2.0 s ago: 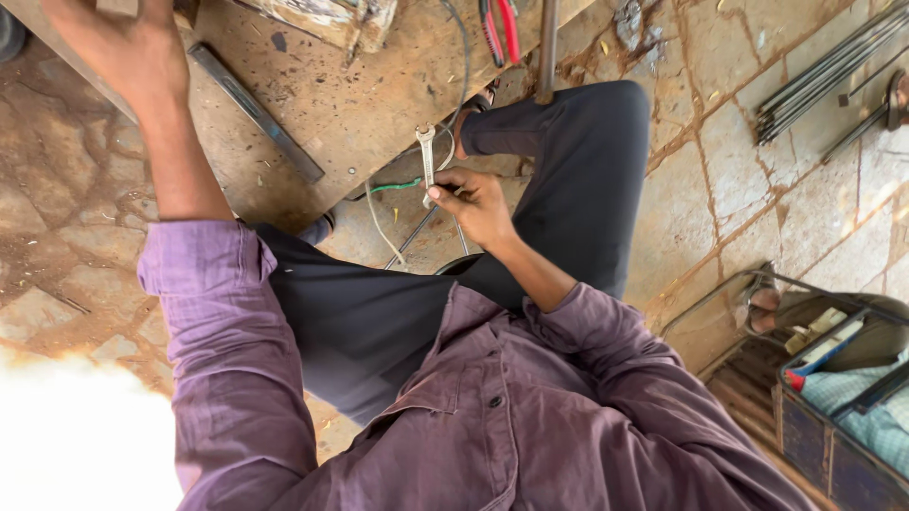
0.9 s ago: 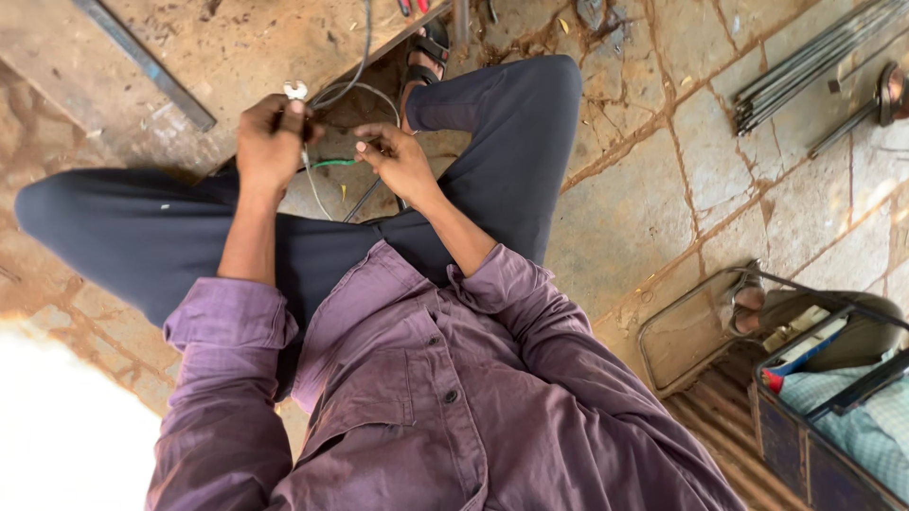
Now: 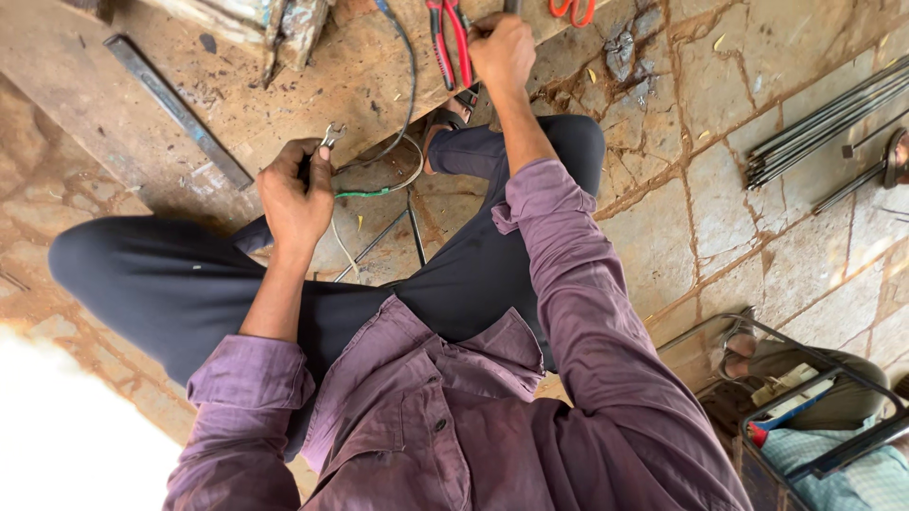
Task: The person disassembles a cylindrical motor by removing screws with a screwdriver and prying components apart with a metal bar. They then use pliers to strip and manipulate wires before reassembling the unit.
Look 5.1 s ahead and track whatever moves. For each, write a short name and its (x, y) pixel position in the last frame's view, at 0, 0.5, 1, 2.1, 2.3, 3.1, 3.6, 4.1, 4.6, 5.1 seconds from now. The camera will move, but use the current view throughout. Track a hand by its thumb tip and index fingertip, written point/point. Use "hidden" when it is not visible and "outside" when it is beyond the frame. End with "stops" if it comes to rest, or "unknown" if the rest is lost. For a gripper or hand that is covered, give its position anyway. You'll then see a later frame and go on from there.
small silver open-ended wrench: (325, 148) (321, 146) (325, 153) (336, 161) (329, 164) (339, 168) (334, 164) (333, 165) (335, 169) (342, 172)
small gray metal piece: hidden (477, 19) (385, 130) (371, 130) (385, 122) (366, 153) (364, 160) (369, 152) stops
left hand: (323, 147)/(323, 150) (319, 148)/(321, 151) (325, 155)/(321, 152) (330, 167)/(325, 158) (329, 167)/(325, 162) (334, 176)/(328, 168) (329, 172)/(324, 170) (325, 182)/(325, 172) (329, 176)/(326, 182) (331, 192)/(333, 186)
right hand: (479, 29)/(478, 26) (480, 30)/(484, 25) (400, 140)/(404, 133) (372, 141)/(379, 144) (393, 139)/(397, 138) (372, 163)/(383, 163) (370, 174)/(383, 176) (380, 164)/(382, 161) stops

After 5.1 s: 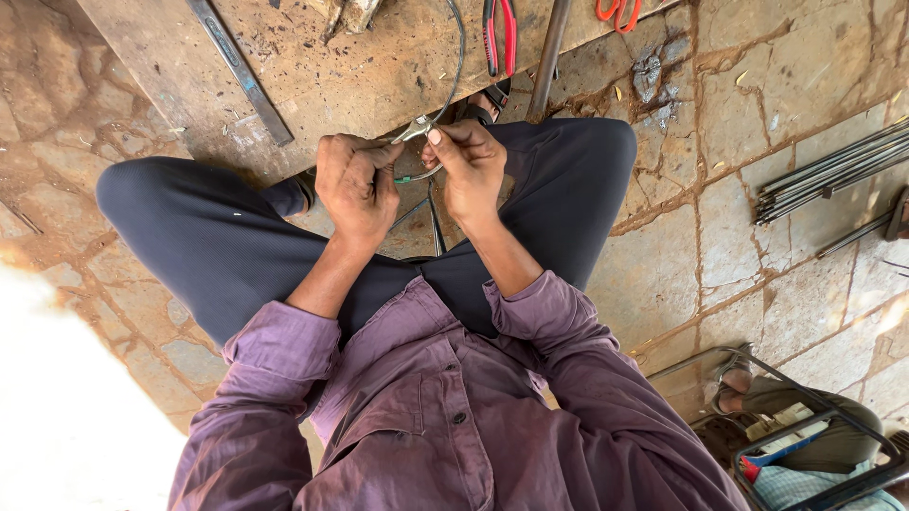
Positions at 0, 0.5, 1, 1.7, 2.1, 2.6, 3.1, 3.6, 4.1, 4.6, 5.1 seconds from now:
small silver open-ended wrench: (402, 138) (396, 143) (400, 143) (375, 137) (372, 141) (392, 140) (375, 143) (390, 142) (380, 147) (378, 147) (378, 129)
small gray metal piece: (426, 125) (441, 113) (438, 113) (446, 111) (408, 129) (414, 116) (421, 111) (413, 123) (433, 113) (401, 124) (433, 101)
left hand: (386, 158)/(393, 150) (393, 153)/(387, 164) (401, 154)/(393, 161) (385, 138)/(375, 135) (386, 141)/(375, 140) (394, 148)/(385, 147) (388, 143)/(375, 137) (399, 148)/(389, 142) (395, 150)/(383, 145) (390, 145)/(377, 143) (379, 136)/(370, 130)
right hand: (435, 136)/(435, 136) (454, 133)/(459, 124) (446, 126)/(456, 122) (452, 124)/(464, 119) (418, 138)/(430, 135) (426, 129)/(433, 125) (432, 128)/(442, 117) (421, 135)/(430, 128) (443, 129)/(453, 123) (415, 139)/(425, 129) (449, 108)/(454, 97)

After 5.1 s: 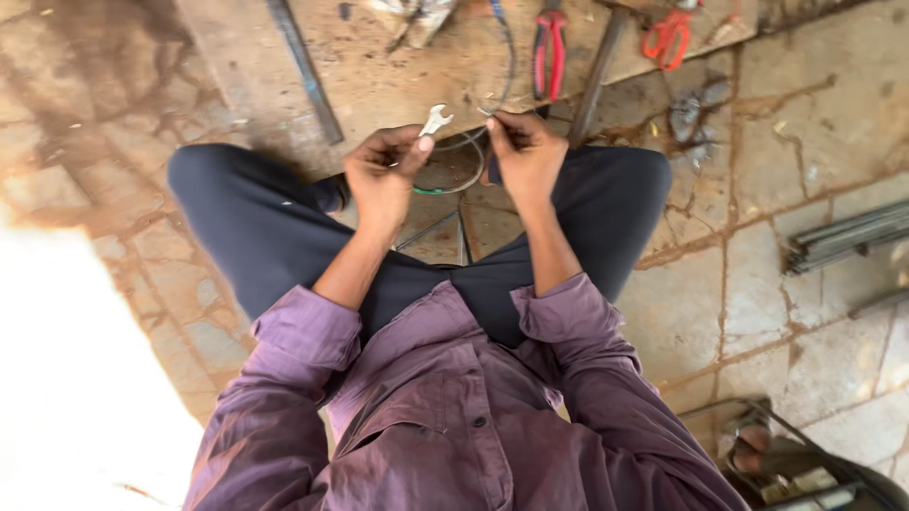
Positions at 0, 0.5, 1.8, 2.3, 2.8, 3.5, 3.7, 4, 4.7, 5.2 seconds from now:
small silver open-ended wrench: (426, 133) (404, 128) (293, 99) (260, 118) stops
long flat metal file: (304, 67) (304, 67) (326, 72) (371, 115) (436, 177) (491, 267) (513, 178) (680, 269) (559, 319) (674, 356)
small gray metal piece: (484, 112) (479, 110) (455, 42) stops
left hand: (421, 140)/(414, 133) (400, 132)/(406, 124) (298, 111)/(293, 99) (417, 156)/(409, 162) (481, 190)/(493, 185) (499, 253)/(516, 236) (502, 251)/(495, 191) (422, 208)/(414, 176) (382, 177)/(371, 156) (376, 166)/(374, 158)
right hand: (491, 120)/(497, 111) (487, 110)/(495, 108) (380, 101)/(365, 117) (466, 152)/(446, 174) (456, 220)/(448, 220) (466, 232)/(464, 228) (528, 231)/(519, 234) (623, 270)/(609, 273) (537, 309)/(527, 307) (681, 340)/(663, 328)

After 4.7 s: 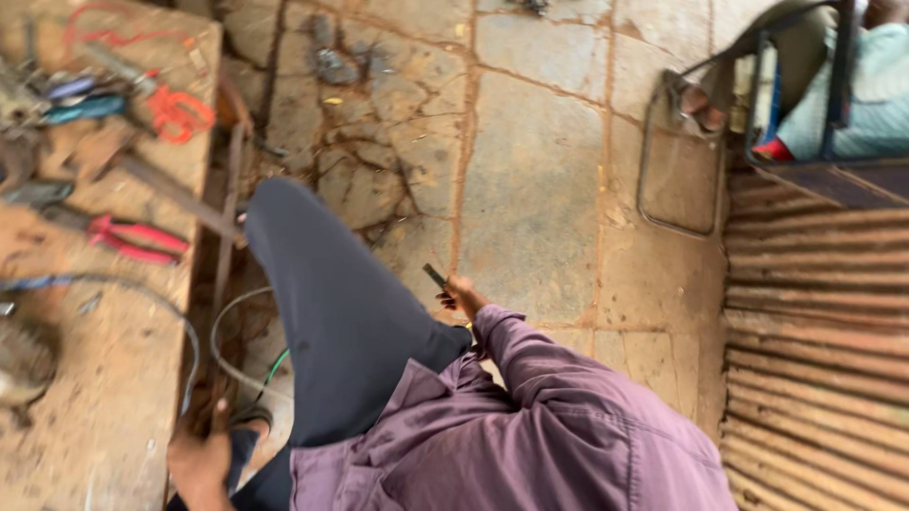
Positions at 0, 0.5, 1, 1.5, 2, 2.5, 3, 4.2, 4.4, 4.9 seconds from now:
long flat metal file: (439, 280) (506, 197) hidden hidden hidden hidden hidden hidden hidden hidden
left hand: (223, 400)/(201, 400) (217, 396)/(212, 391) (230, 381)/(221, 372) (236, 391)/(222, 386) (180, 413)/(163, 410) (189, 406)/(174, 403) (197, 395)/(186, 391) (208, 393)/(193, 388) (208, 393)/(193, 390) (204, 400)/(189, 395)
right hand: (443, 277)/(437, 286) (522, 162)/(502, 175) unknown

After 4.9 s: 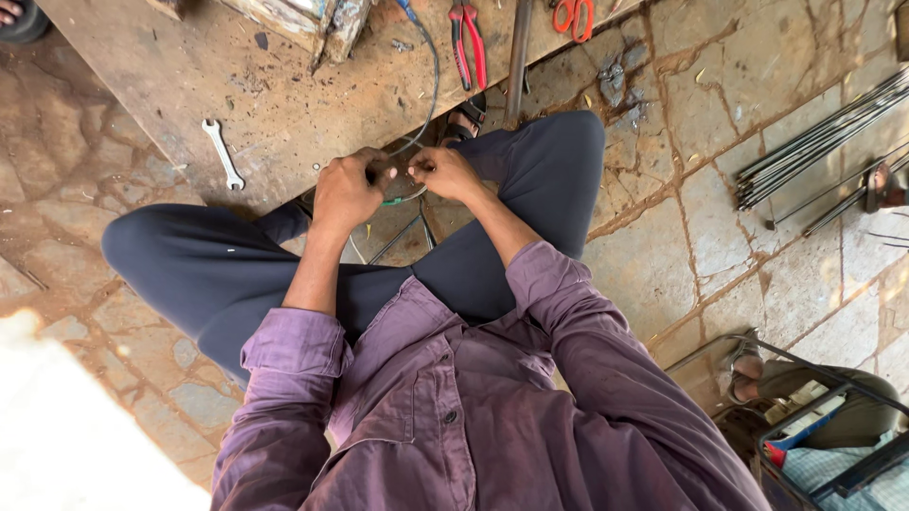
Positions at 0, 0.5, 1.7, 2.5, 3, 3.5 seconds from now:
red-handled pliers: (464, 28) (464, 28) (464, 28) (464, 28) (464, 28) (487, 48)
right hand: (413, 172)/(415, 166) (417, 166)/(419, 163) (417, 170)/(420, 166) (418, 174)/(420, 167) (464, 95)/(467, 91) (485, 93)/(480, 71)

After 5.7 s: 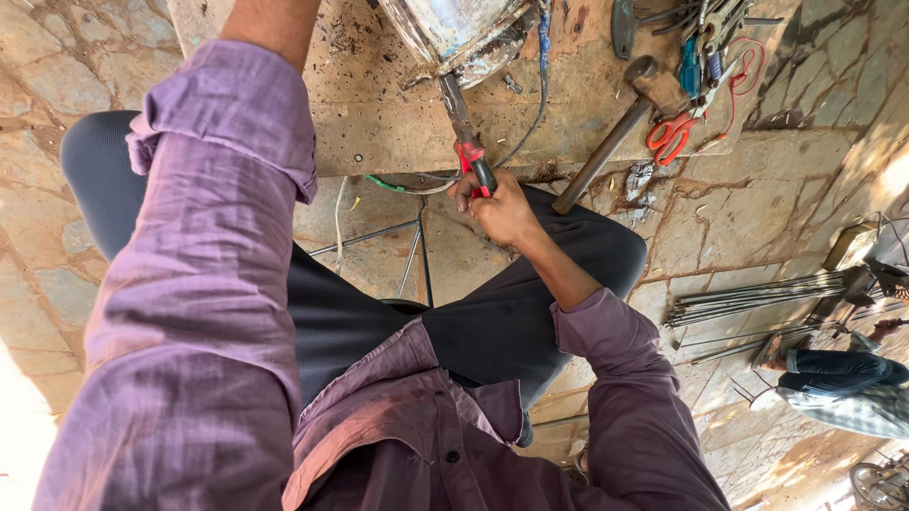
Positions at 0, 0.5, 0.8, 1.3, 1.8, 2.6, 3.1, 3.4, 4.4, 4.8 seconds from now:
small silver open-ended wrench: (296, 103) (296, 103) (296, 103) (296, 103) (296, 103) (376, 23) outside outside outside (341, 2)
red-handled pliers: (466, 139) (466, 139) (499, 155) (609, 101) (617, 88) (613, 73) stops
right hand: (477, 211)/(466, 209) (482, 206)/(472, 208) (509, 220)/(490, 200) (582, 126)/(597, 123) (603, 121)/(609, 108) (563, 87)/(573, 84) (566, 84)/(570, 86) (567, 83)/(571, 89) (563, 91)/(574, 94) (560, 93)/(581, 91)

